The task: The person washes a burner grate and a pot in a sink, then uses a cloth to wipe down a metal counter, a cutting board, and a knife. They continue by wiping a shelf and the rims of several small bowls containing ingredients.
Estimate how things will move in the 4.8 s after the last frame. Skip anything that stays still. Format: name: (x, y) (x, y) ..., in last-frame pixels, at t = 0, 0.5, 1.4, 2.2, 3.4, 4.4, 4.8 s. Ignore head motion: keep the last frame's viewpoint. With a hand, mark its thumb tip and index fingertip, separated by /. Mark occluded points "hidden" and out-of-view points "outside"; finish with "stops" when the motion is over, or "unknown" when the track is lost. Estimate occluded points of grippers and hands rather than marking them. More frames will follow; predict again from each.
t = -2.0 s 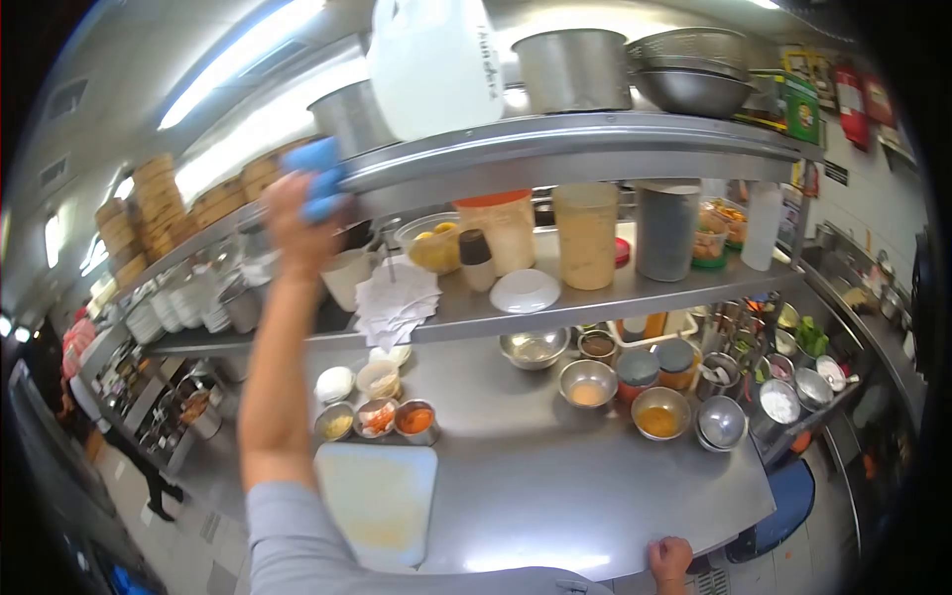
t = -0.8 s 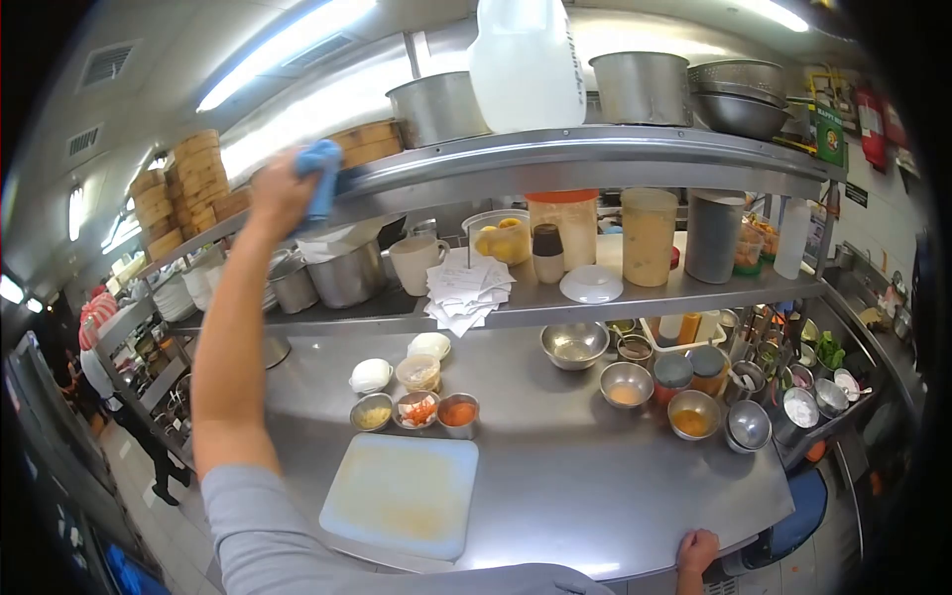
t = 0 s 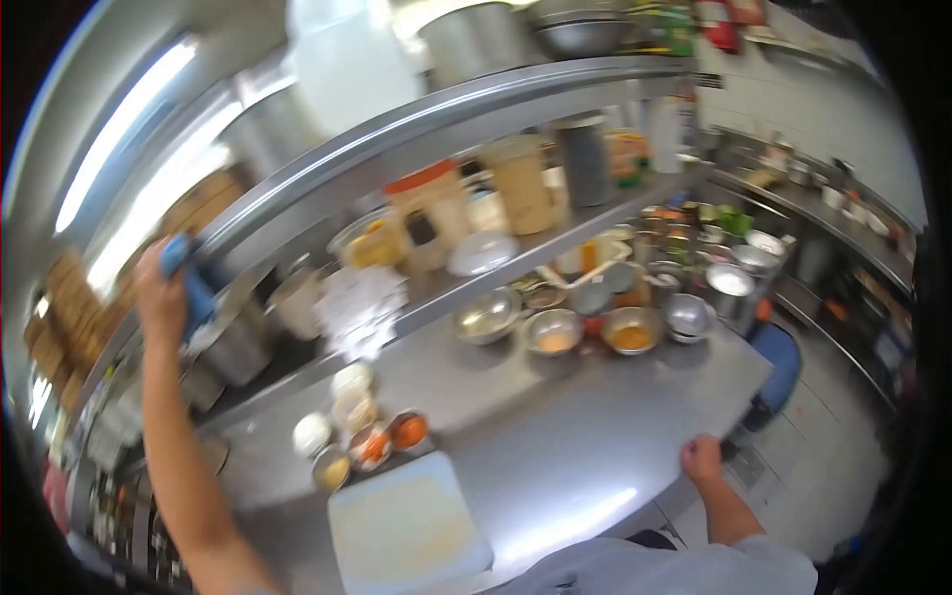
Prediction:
blue cleaning cloth: (187, 283) (350, 134) (672, 74) (552, 96) outside (663, 449) (625, 363)
left hand: (179, 253)/(174, 234) (370, 128)/(354, 111) (694, 79)/(700, 64) (541, 95)/(554, 54) outside outside outside
right hand: (688, 445)/(693, 447) (695, 437)/(702, 440) (764, 421)/(763, 419) (753, 435)/(751, 431) (715, 507)/(718, 500) (661, 473)/(653, 444) (637, 372)/(621, 348)

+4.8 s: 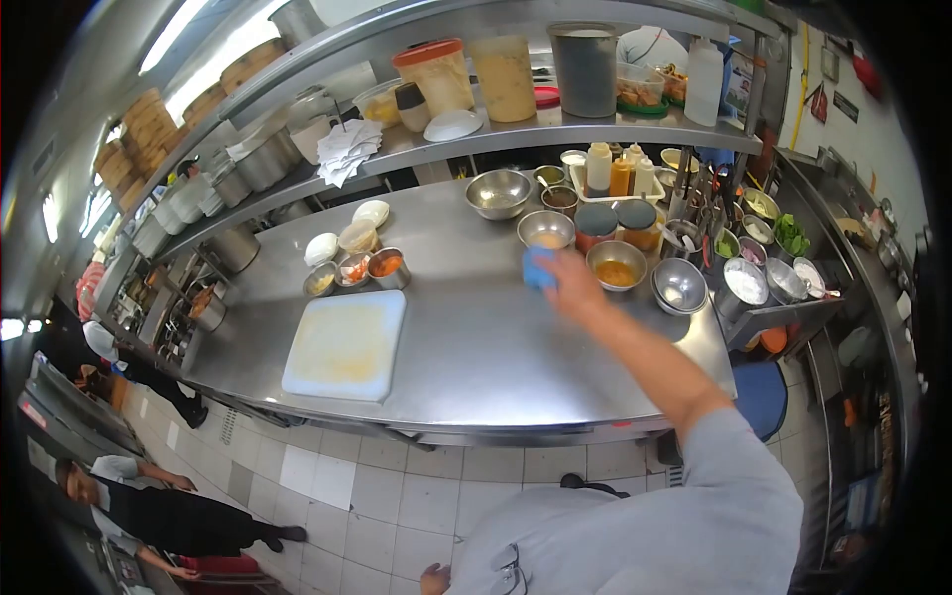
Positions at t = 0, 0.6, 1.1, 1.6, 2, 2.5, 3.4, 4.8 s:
blue cleaning cloth: (538, 269) (531, 274) (519, 356) stops
left hand: (449, 563)/(443, 554) (476, 586)/(465, 584) (472, 582)/(463, 583) (467, 584)/(458, 588) (470, 590)/(462, 591) (472, 594)/(464, 592) (477, 594)/outside (467, 591)/(459, 592)
right hand: (548, 285)/(539, 253) (539, 271)/(520, 255) (519, 375)/(516, 348) (520, 376)/(516, 351) (522, 377)/(517, 351) (522, 376)/(519, 350) (523, 375)/(518, 353) (519, 379)/(512, 354)

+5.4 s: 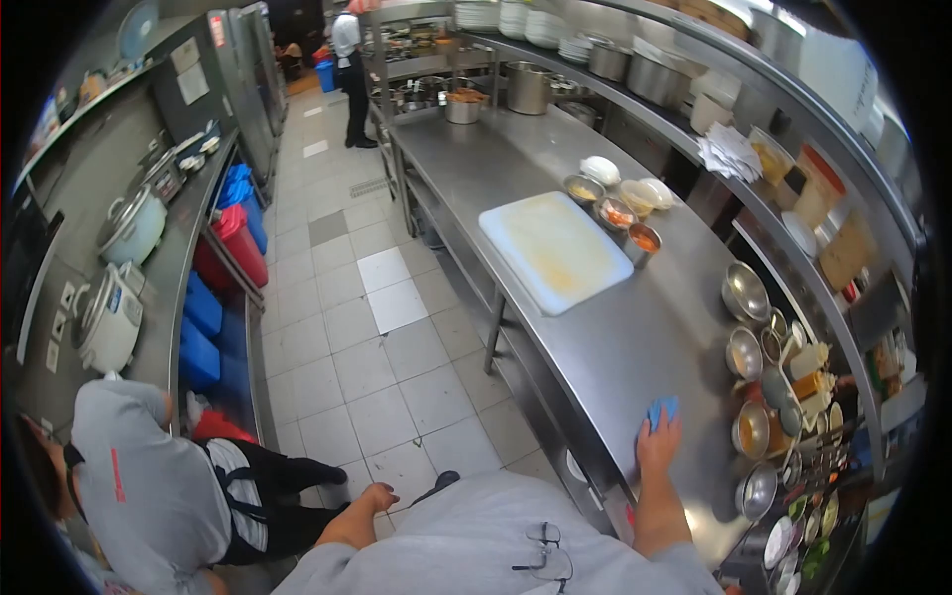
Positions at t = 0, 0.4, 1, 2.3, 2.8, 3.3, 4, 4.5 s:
blue cleaning cloth: (662, 412) (667, 417) (668, 422) (715, 549) outside (717, 540) (731, 529) (740, 531)
left hand: (398, 495)/(391, 487) (404, 484)/(399, 476) (413, 479)/(407, 473) (420, 475)/(421, 465) (402, 427)/(411, 415) (593, 345)/(555, 345) (578, 335)/(545, 340) unknown
right hand: (648, 420)/(665, 403) (649, 427)/(670, 412) (655, 432)/(672, 419) (704, 552)/(724, 546) outside (707, 533)/(721, 535) (714, 530)/(733, 525) (724, 532)/(741, 528)

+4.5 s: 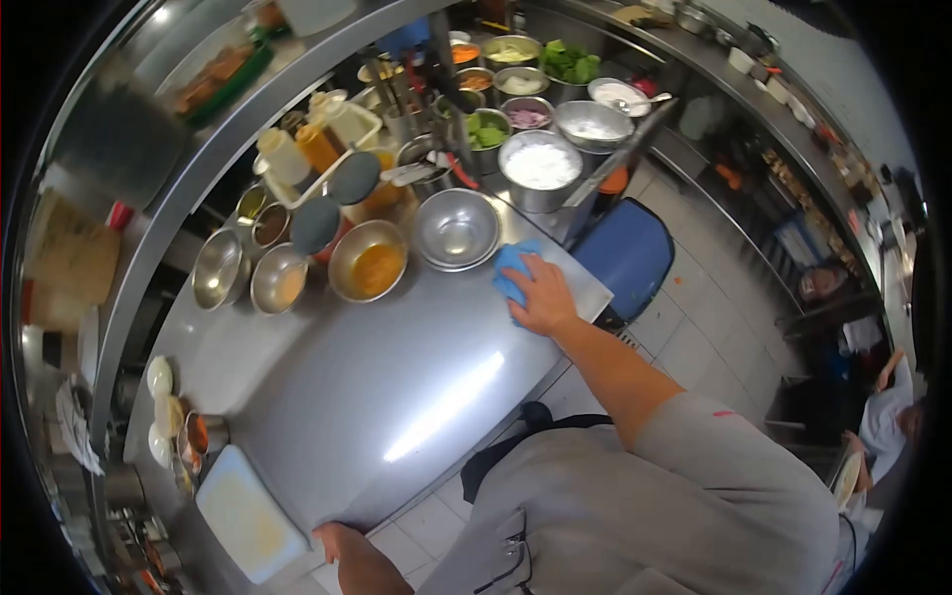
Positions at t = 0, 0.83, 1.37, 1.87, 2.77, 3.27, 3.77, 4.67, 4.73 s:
blue cleaning cloth: (515, 268) (525, 268) (522, 273) (591, 168) (567, 202) (637, 127) (656, 104) (599, 166) (595, 159)
right hand: (515, 297)/(510, 267) (523, 300)/(518, 270) (524, 295)/(519, 271) (594, 165)/(596, 160) (572, 196)/(571, 192) (639, 120)/(637, 118) (660, 97)/(656, 95) (598, 164)/(603, 163) (594, 169)/(599, 166)

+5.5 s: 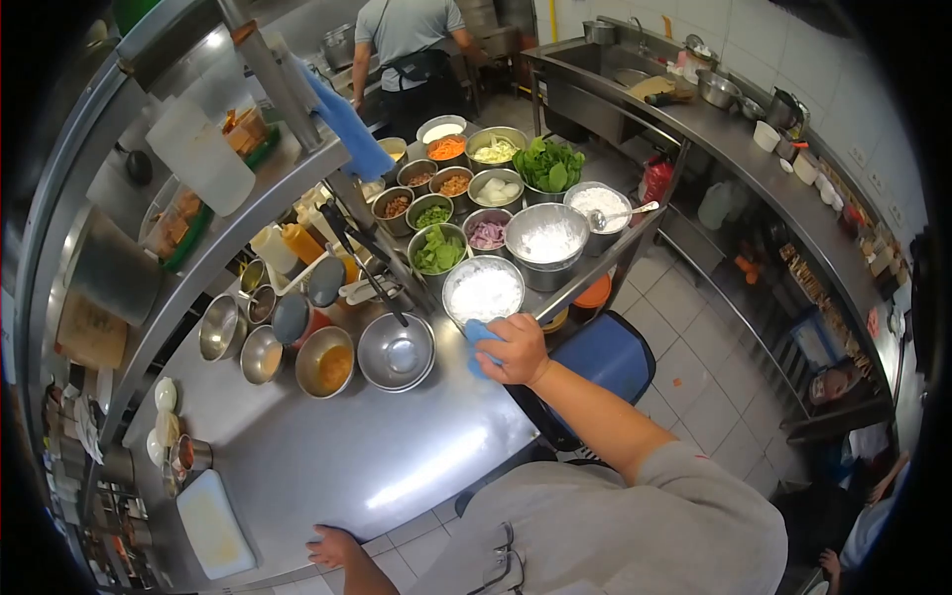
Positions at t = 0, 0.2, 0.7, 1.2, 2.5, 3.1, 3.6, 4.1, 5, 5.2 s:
left hand: (315, 524)/(306, 542) (314, 523)/(306, 543) (314, 524)/(306, 544) (314, 524)/(306, 544) (339, 532)/(321, 528) (377, 551)/(324, 531) (318, 525)/(310, 546) stops

